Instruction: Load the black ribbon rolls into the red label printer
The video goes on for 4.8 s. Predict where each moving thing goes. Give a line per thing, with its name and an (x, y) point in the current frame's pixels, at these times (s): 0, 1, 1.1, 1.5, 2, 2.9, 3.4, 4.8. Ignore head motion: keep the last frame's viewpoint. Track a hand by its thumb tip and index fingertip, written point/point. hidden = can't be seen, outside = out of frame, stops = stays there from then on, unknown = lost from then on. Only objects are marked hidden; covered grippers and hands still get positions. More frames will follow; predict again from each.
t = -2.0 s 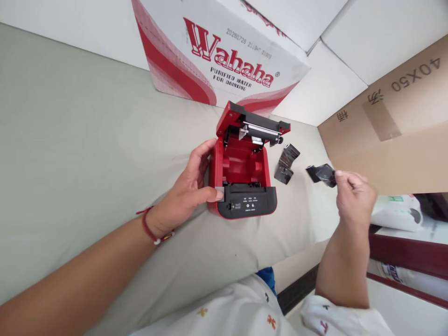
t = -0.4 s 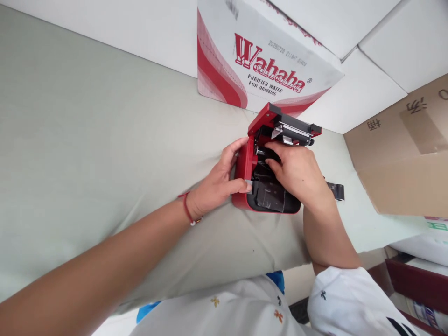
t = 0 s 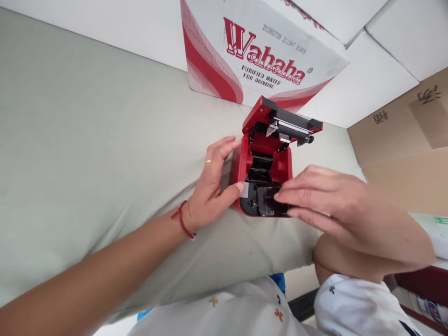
black ribbon roll: (261, 166) (268, 197) (270, 199) (269, 199) (266, 197) (266, 197) (266, 197) (318, 167)
right hand: (287, 204)/(268, 202) (305, 167)/(282, 161) (309, 173)/(280, 172) (306, 185)/(283, 200) (302, 203)/(267, 208) (296, 216)/(269, 219) (276, 189)/(266, 187) (355, 152)/(354, 166)

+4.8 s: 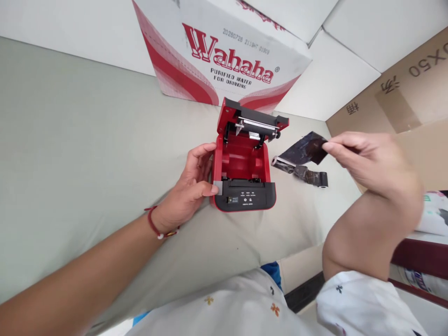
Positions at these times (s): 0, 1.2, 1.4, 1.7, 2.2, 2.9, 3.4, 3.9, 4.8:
black ribbon roll: (290, 161) (313, 217) (299, 220) (250, 162) (239, 169) stops
left hand: (221, 190)/(216, 149) (219, 185)/(217, 148) (221, 186)/(218, 147) (221, 186)/(218, 148) (223, 187)/(220, 148) (240, 222)/(262, 213) (239, 208)/(266, 212) (243, 209)/(264, 216) (217, 185)/(212, 151)
right hand: (320, 143)/(323, 157) (310, 221)/(301, 211) (301, 224)/(278, 210) (252, 166)/(242, 158) (239, 166)/(227, 158) (263, 220)/(248, 210) (280, 127)/(273, 101) (266, 184)/(251, 179) (265, 215)/(248, 196)

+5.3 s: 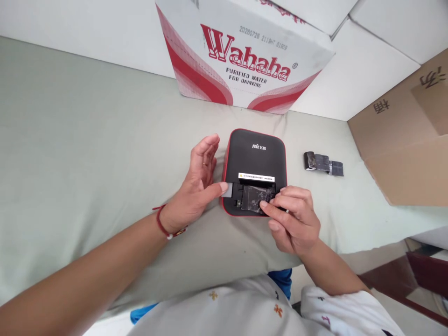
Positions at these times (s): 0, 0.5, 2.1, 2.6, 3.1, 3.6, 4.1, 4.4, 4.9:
black ribbon roll: (255, 198) (255, 198) (305, 172) (291, 162) stops
black ribbon roll: (318, 162) (318, 162) hidden (315, 161) (349, 217) (257, 162) (256, 199) stops
left hand: (229, 186)/(215, 137) (233, 185)/(224, 142) (232, 182)/(232, 147) (233, 182)/(231, 147) (233, 183)/(232, 147) (235, 183)/(233, 148) (234, 183)/(233, 147) (230, 182)/(224, 138) (227, 199)/(245, 172)
right hand: (274, 222)/(258, 205) (271, 218)/(256, 207) (312, 171)/(312, 162) (305, 163)/(313, 157) (350, 215)/(338, 201) (262, 162)/(254, 148) (274, 148)/(267, 146) (308, 130)/(298, 107) (296, 192)/(270, 177)

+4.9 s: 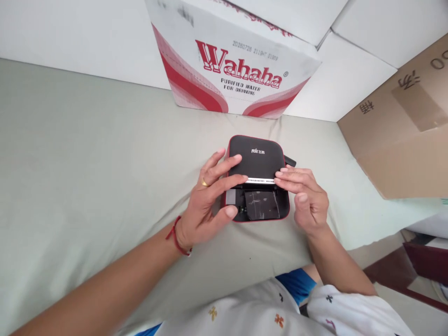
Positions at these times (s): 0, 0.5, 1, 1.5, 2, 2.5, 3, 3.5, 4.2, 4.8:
black ribbon roll: (290, 161) (290, 161) (290, 161) (290, 161) (290, 161) (290, 161) (288, 163) (329, 218) (254, 163) (250, 170)
black ribbon roll: (261, 203) (261, 203) (261, 203) (261, 203) (257, 172) (320, 190) (309, 189) stops
left hand: (231, 206)/(247, 178) (224, 197)/(246, 182) (232, 193)/(218, 142) (235, 196)/(228, 145) (237, 194)/(233, 150) (234, 195)/(233, 150) (233, 194)/(231, 150) (236, 197)/(231, 152) (237, 197)/(230, 151) (233, 201)/(224, 161)
right hand: (298, 194)/(272, 181) (291, 191)/(269, 185) (282, 234)/(260, 206) (283, 200)/(265, 200) (260, 172)/(258, 169) (320, 190)/(321, 189) (284, 167)/(282, 159) (330, 227)/(312, 210) (256, 167)/(248, 154) (277, 231)/(264, 224)

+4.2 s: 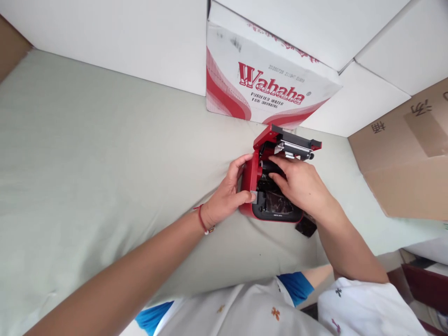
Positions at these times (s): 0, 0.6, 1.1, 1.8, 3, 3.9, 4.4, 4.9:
red and black label printer: (273, 181) (273, 181) (273, 179) (273, 183) (282, 187) (275, 181) stops
black ribbon roll: (270, 169) (269, 175) (269, 175) (269, 175) (269, 175) (269, 175) (261, 179) (283, 186)
left hand: (256, 197)/(252, 156) (253, 201)/(251, 165) (261, 219)/(292, 221) (262, 217)/(284, 229) (253, 202)/(259, 182) (252, 198)/(249, 155) (253, 196)/(249, 155) (251, 195)/(248, 156)
right hand: (272, 172)/(265, 160) (289, 231)/(279, 223) (346, 167)/(341, 138) (301, 216)/(287, 189) (291, 238)/(291, 203) (289, 187)/(281, 193) (268, 171)/(265, 175) unknown

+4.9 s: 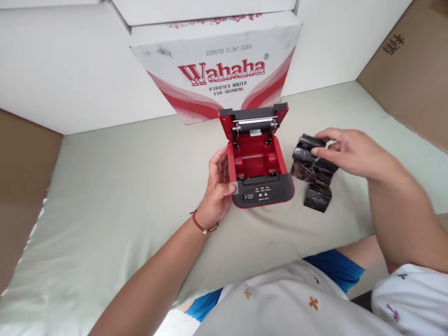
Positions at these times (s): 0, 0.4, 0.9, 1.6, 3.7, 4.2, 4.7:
black ribbon roll: (284, 166) (303, 165) stops
black ribbon roll: (321, 184) (325, 169) (341, 204) (252, 160) (263, 190) stops
left hand: (235, 187)/(225, 149) (234, 187)/(224, 149) (236, 186)/(226, 150) (236, 187)/(226, 149) (228, 173)/(223, 146) (238, 186)/(216, 141) (236, 188)/(226, 147)

